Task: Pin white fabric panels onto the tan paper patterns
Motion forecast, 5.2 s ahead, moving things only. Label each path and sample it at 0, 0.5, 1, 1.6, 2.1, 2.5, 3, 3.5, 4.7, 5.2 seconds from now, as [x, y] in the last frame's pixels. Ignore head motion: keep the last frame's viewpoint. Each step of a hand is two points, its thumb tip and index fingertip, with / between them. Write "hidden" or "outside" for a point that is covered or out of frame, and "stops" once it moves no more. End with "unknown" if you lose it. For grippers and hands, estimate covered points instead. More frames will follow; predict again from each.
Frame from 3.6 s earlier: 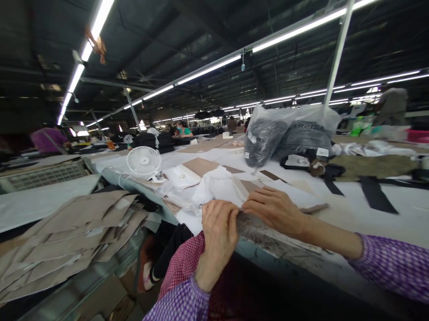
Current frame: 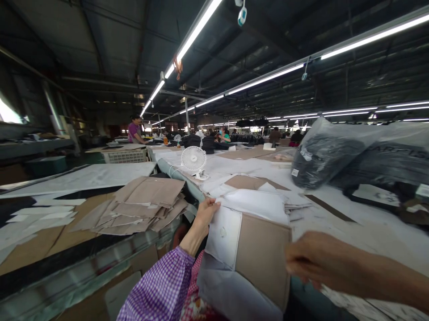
tan panel with white pocket linings: [247, 250] [274, 272] [274, 276] [275, 274] [280, 301] [283, 301] [284, 303] [279, 303] [284, 298] [288, 299]
translucent white fabric strip: hidden hidden hidden hidden hidden hidden hidden hidden [345, 221] [333, 284]
left hand: [225, 203]/[220, 202] [252, 221]/[249, 221] [255, 225]/[250, 231] [259, 226]/[256, 233] [262, 252]/[263, 244] [272, 255]/[264, 250] [277, 251]/[272, 258] [269, 248]/[262, 258] [269, 246]/[264, 240] [273, 236]/[268, 246]
right hand: [294, 265]/[306, 278] [260, 211]/[258, 213] [268, 200]/[271, 210] [286, 189]/[280, 189] [272, 241]/[262, 234] [272, 249]/[265, 236] [279, 250]/[270, 238] [367, 214]/[360, 219] [325, 196]/[329, 191] [302, 239]/[297, 239]

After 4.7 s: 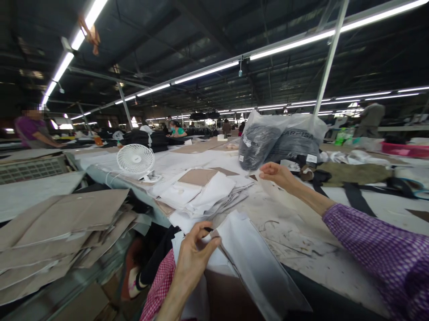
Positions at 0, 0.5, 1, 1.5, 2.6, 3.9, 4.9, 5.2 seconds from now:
tan panel with white pocket linings: [238, 272] [236, 275] [227, 285] [225, 286] [231, 293] [238, 297] [224, 262] [222, 259]
translucent white fabric strip: [271, 192] [260, 254] [244, 270] [242, 275] [248, 282] [245, 291] [263, 248] [259, 254]
left hand: [218, 235]/[215, 230] [219, 226]/[217, 236] [208, 227]/[214, 247] [200, 229]/[219, 242] [219, 249]/[216, 252] [221, 250]/[219, 258] [178, 248]/[178, 251] [186, 240]/[186, 245]
right hand: [258, 175]/[261, 171] [237, 223]/[236, 223] [226, 244]/[220, 251] [226, 247]/[216, 253] [226, 250]/[218, 258] [222, 256]/[217, 246] [220, 197]/[224, 203] [209, 204]/[208, 205]

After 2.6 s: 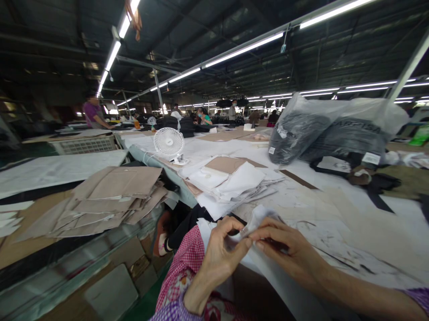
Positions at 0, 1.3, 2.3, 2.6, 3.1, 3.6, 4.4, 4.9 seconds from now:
tan panel with white pocket linings: [261, 281] [269, 286] [254, 250] [251, 247] [258, 252] [260, 253] [253, 257] [254, 250]
translucent white fabric strip: [282, 276] [278, 283] [304, 248] [297, 252] [313, 275] [314, 273] [307, 268] [307, 265]
left hand: [250, 236]/[246, 239] [252, 238]/[249, 245] [210, 226]/[209, 228] [216, 221]/[216, 225] [220, 224]/[220, 226] [217, 221]/[219, 224] [218, 218]/[213, 231] [162, 216]/[178, 207]
right hand: [258, 239]/[248, 244] [252, 244]/[248, 234] [254, 187]/[256, 193] [241, 191]/[239, 192] [224, 222]/[226, 222] [226, 221]/[225, 224] [228, 201]/[247, 215] [228, 210]/[223, 208]

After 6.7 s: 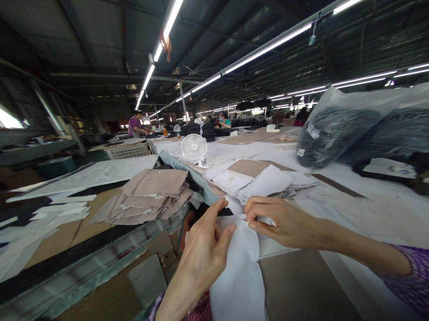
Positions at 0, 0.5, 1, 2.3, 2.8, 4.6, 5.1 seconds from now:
tan panel with white pocket linings: [285, 259] [284, 261] [288, 270] [287, 266] [291, 264] [286, 274] [279, 252]
left hand: [231, 225]/[226, 205] [244, 232]/[238, 234] [251, 238]/[244, 243] [241, 227]/[243, 230] [245, 227]/[240, 235] [230, 240]/[229, 241] [231, 233]/[227, 225]
right hand: [251, 222]/[253, 230] [253, 217]/[255, 225] [252, 233]/[250, 237] [254, 229]/[251, 234] [251, 228]/[267, 250] unknown

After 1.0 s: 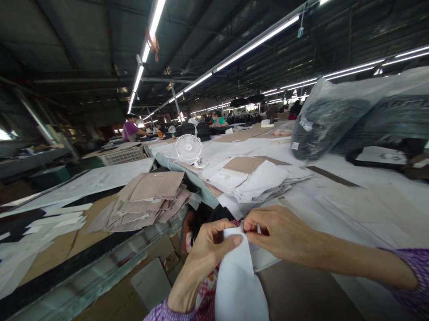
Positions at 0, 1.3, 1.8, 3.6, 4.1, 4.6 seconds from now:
tan panel with white pocket linings: [285, 266] [284, 262] [288, 259] [283, 269] [276, 248] [309, 249]
left hand: [246, 236]/[241, 242] [237, 225]/[239, 229] [241, 225]/[236, 234] [226, 240]/[226, 241] [228, 232]/[223, 224] [271, 213]/[263, 223]
right hand: [249, 231]/[247, 235] [250, 226]/[248, 231] [247, 226]/[263, 247] unknown

